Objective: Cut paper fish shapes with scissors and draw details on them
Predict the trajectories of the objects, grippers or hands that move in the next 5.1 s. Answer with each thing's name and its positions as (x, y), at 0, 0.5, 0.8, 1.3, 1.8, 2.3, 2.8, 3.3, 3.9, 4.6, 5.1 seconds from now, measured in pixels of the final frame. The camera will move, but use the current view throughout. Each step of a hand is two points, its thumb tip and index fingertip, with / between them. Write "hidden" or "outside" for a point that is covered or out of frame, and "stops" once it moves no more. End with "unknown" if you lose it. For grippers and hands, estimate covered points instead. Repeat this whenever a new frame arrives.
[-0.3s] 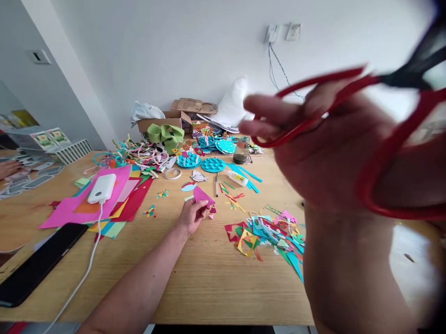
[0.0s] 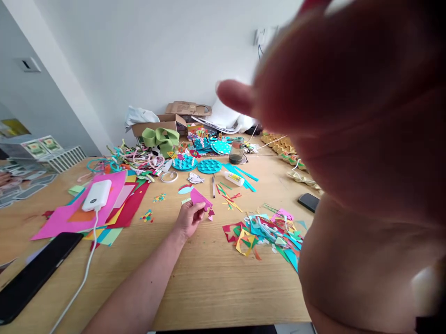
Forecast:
red-handled scissors: hidden hidden hidden (230, 218) (225, 224) stops
left hand: (207, 204)/(204, 207) (207, 205)/(203, 208) (207, 205)/(205, 208) (206, 202)/(203, 206) (206, 202)/(204, 208) (207, 205)/(207, 209) (209, 208)/(207, 212) (212, 211)/(210, 214) stops

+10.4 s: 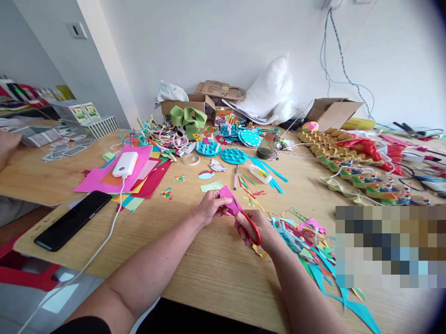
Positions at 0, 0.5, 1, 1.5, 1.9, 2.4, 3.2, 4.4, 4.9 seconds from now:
small pink paper cutout: (229, 199) (229, 198) (230, 198) (230, 199) (230, 199) (230, 200) (237, 203) stops
right hand: (230, 215)/(237, 228) (230, 215)/(237, 228) (230, 216)/(238, 229) (231, 215)/(237, 229) (231, 215)/(238, 229) (231, 215)/(237, 229) (242, 206)/(238, 227) (240, 208)/(236, 226) (241, 209)/(239, 229)

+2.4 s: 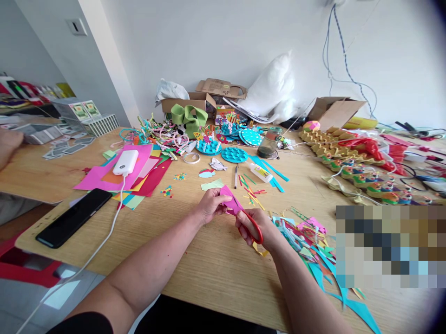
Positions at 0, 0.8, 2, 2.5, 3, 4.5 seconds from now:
right hand: (231, 213)/(238, 228) (242, 204)/(238, 225) (240, 206)/(236, 224) (242, 208)/(240, 228) (238, 206)/(238, 227) (238, 206)/(238, 226)

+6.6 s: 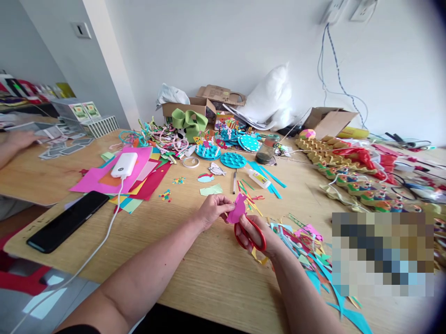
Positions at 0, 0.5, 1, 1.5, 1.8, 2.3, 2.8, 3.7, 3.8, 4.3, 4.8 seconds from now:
right hand: (239, 214)/(237, 235) (237, 215)/(238, 235) (237, 215)/(239, 235) (237, 213)/(238, 234) (237, 213)/(238, 234) (235, 213)/(237, 233) (235, 214)/(236, 232) (232, 218)/(237, 231) (230, 219)/(237, 231) (235, 217)/(238, 232) (230, 221)/(238, 231)

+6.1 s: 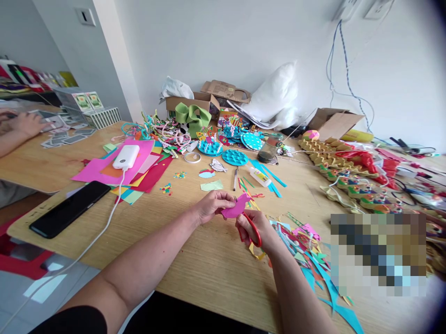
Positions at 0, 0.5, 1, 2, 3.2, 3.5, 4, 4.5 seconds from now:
small pink paper cutout: (236, 208) (236, 207) (235, 204) (235, 206) (235, 207) (235, 206) (234, 203) (232, 200)

